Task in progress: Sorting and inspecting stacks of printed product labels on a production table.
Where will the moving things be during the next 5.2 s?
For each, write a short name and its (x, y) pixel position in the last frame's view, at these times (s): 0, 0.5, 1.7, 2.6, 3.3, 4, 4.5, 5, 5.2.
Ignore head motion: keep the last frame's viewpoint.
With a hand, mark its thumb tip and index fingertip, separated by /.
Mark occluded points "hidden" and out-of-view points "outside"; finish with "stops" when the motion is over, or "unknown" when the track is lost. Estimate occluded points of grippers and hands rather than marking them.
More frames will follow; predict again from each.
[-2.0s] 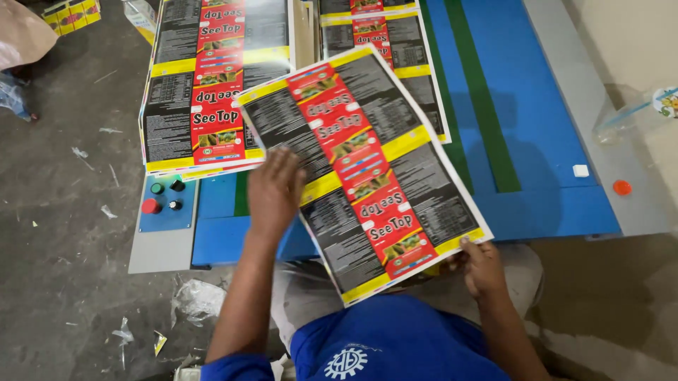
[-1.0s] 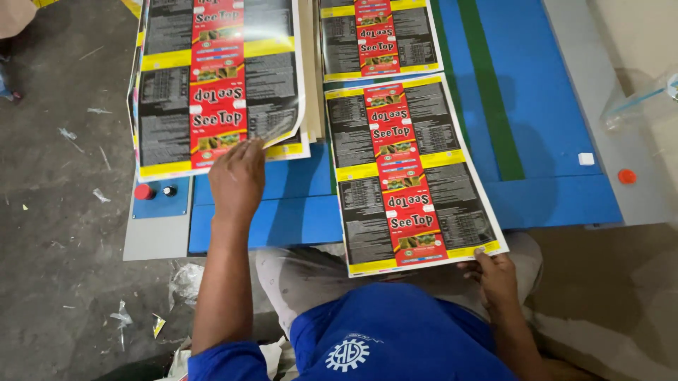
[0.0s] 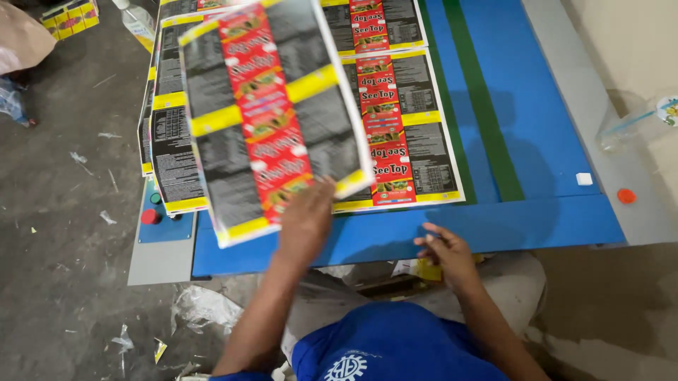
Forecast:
printed See Top label sheet: (267, 108) (341, 143) (390, 182) (349, 48) stops
printed See Top label sheet: (173, 106) (173, 106) (227, 91) (261, 115) (337, 159) (410, 182) (387, 170) (376, 145) (350, 49)
printed See Top label sheet: hidden hidden hidden (168, 102) (168, 102) (223, 83) (238, 101) (236, 111) (243, 119)
left hand: (325, 205)/(330, 182) (381, 242)/(376, 222) (263, 179)/(260, 176) (324, 216)/(326, 203) (336, 223)/(338, 203) (256, 165)/(255, 155) (276, 185)/(273, 176) (278, 198)/(273, 181) (308, 211)/(308, 190)
right hand: (429, 238)/(425, 226) (422, 230)/(417, 223) (462, 264)/(463, 257) (442, 243)/(437, 231) (434, 234)/(433, 228) (495, 265)/(492, 260) (462, 254)/(458, 251) (456, 218)/(450, 216) (447, 233)/(443, 222)

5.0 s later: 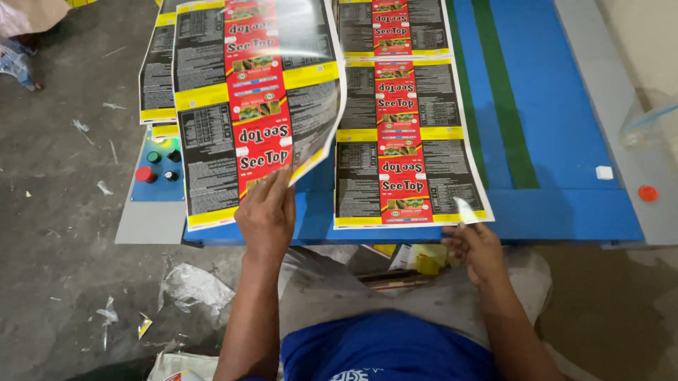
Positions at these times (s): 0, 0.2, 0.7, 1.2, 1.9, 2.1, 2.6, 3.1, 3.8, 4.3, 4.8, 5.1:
printed See Top label sheet: (399, 137) (388, 32) (388, 32) (388, 32) (388, 32) (388, 32) (388, 32) (388, 32) (388, 32) (388, 32) hidden hidden
printed See Top label sheet: (256, 89) (264, 98) (320, 137) (396, 170) (421, 178) (412, 179) (402, 153) (391, 30) stops
printed See Top label sheet: (159, 58) (159, 58) (159, 58) (159, 58) (159, 58) (159, 58) (246, 55) (251, 70) (311, 134) (396, 166) (418, 177) (406, 167)
printed See Top label sheet: hidden hidden hidden hidden hidden hidden hidden (230, 19) (230, 19) (230, 19) (236, 32) (241, 54)
left hand: (287, 184)/(284, 167) (316, 201)/(319, 179) (398, 251)/(398, 221) (287, 142)/(277, 115) (274, 142)/(267, 131) (275, 145)/(264, 126) (281, 157)/(277, 151) (293, 179)/(290, 168) (383, 247)/(384, 221) (289, 138)/(267, 108) (270, 136)/(265, 124) (272, 150)/(269, 143)
right hand: (461, 224)/(456, 221) (452, 238)/(448, 227) (426, 224)/(424, 215) (490, 256)/(490, 250) (505, 275)/(503, 270) (495, 276)/(493, 270) (468, 248)/(465, 245) (469, 224)/(464, 215) (423, 223)/(419, 217) (491, 256)/(489, 251) (502, 273)/(499, 268) (486, 267)/(482, 264)

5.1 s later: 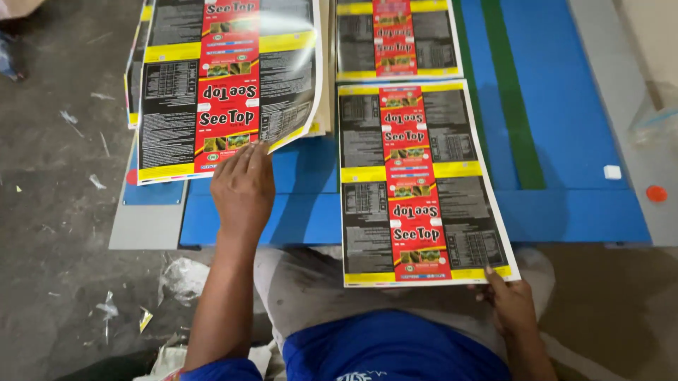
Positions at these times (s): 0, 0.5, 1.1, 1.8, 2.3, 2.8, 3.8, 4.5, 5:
printed See Top label sheet: (410, 173) (405, 146) (398, 68) (398, 68) (398, 68) (398, 68) (398, 68) (398, 68) hidden
printed See Top label sheet: (230, 49) (240, 56) (253, 78) (335, 141) (423, 172) (412, 177) outside stops
black control knob with white top: (162, 180) (162, 180) (162, 180) (162, 180) (162, 180) (158, 178) (154, 181) (152, 155) (152, 155)
left hand: (267, 154)/(263, 146) (276, 168)/(275, 157) (310, 192)/(311, 177) (311, 204)/(313, 202) (174, 198)/(153, 197) (174, 182)/(140, 177) (169, 186)/(133, 181) (211, 146)/(189, 119) (243, 125)/(219, 92)
right hand: (488, 270)/(483, 266) (469, 229)/(466, 227) (454, 211)/(457, 198) (450, 223)/(451, 214) (515, 267)/(513, 263) (496, 275)/(495, 271) (473, 234)/(488, 222) (447, 245)/(449, 229) (419, 240)/(414, 220)

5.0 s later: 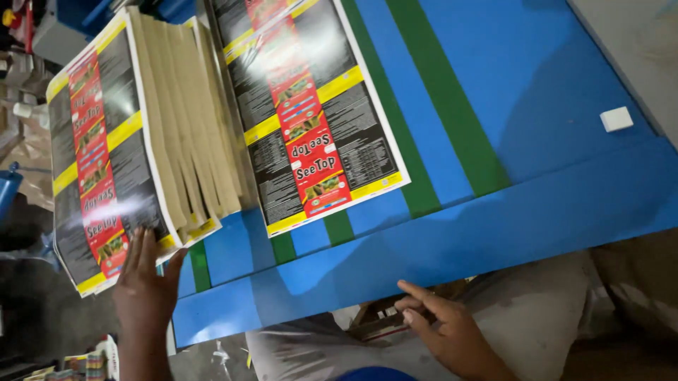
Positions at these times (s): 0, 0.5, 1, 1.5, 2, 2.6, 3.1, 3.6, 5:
printed See Top label sheet: (93, 159) (125, 139) (151, 163) (207, 239) (242, 235) (371, 211) (366, 220) (359, 223) (319, 189)
left hand: (184, 250)/(146, 231) (162, 235)/(159, 227) (214, 265)/(213, 250) (359, 323)/(355, 298) (294, 313)/(277, 289) (205, 232)/(147, 211) (180, 232)/(160, 220) (164, 235)/(160, 225) (164, 241)/(157, 228)
right hand: (408, 314)/(401, 282) (409, 310)/(399, 279) (403, 299)/(394, 274) (359, 365)/(344, 295) (402, 287)/(393, 280) (503, 303)/(496, 292) (500, 307)/(494, 297) (495, 305)/(490, 296) (439, 248)/(434, 242)

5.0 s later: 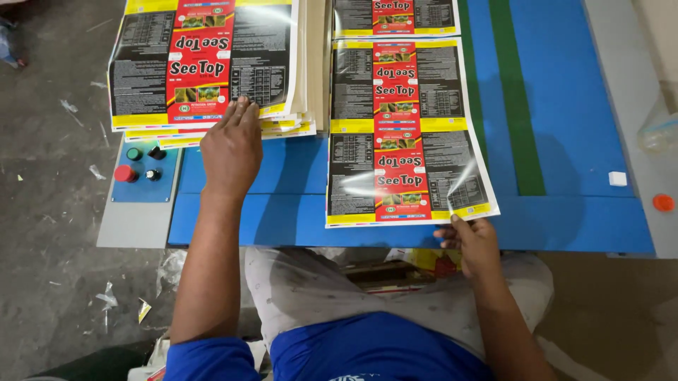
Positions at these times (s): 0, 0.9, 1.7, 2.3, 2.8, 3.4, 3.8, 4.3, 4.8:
printed See Top label sheet: (398, 127) outside stops
printed See Top label sheet: (203, 21) (203, 21) (203, 21) (203, 21) (203, 21) (231, 76) (285, 106) (386, 127) (440, 161)
left hand: (254, 118)/(253, 105) (253, 121)/(252, 106) (253, 129)/(252, 113) (263, 131)/(261, 112) (261, 130)/(260, 113) (333, 210)/(322, 185) (368, 246)/(363, 219) (282, 162)/(270, 136) (296, 142)/(262, 108)
right hand: (454, 217)/(449, 213) (448, 203)/(450, 191) (418, 249)/(413, 234) outside/(147, 308) unknown

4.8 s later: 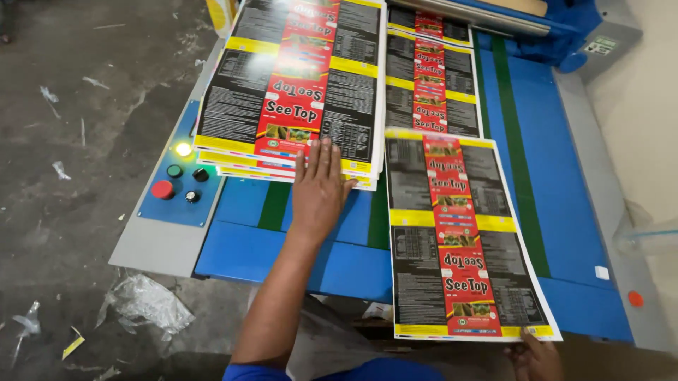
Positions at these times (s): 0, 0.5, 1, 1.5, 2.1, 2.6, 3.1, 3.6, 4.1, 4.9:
printed See Top label sheet: (456, 222) (441, 225) (439, 223) (445, 213) (425, 162) stops
printed See Top label sheet: (304, 58) (304, 58) (304, 58) (304, 58) (304, 58) (304, 58) (304, 58) (304, 58) (300, 64) (326, 127)
left hand: (354, 182)/(334, 147) (352, 178)/(337, 148) (355, 174)/(336, 152) (350, 171)/(335, 153) (347, 166)/(331, 148) (347, 168)/(334, 149) (341, 171)/(333, 149) (340, 167)/(332, 146) (337, 168)/(336, 152) (396, 245)/(399, 228)
right hand: (524, 328)/(527, 317) (524, 328)/(520, 323) (519, 322)/(513, 317) (488, 307)/(482, 306) (490, 292)/(481, 291) (462, 308)/(470, 300) (455, 310)/(468, 301) (453, 307)/(466, 298) (451, 307)/(464, 298) (449, 306)/(461, 295)

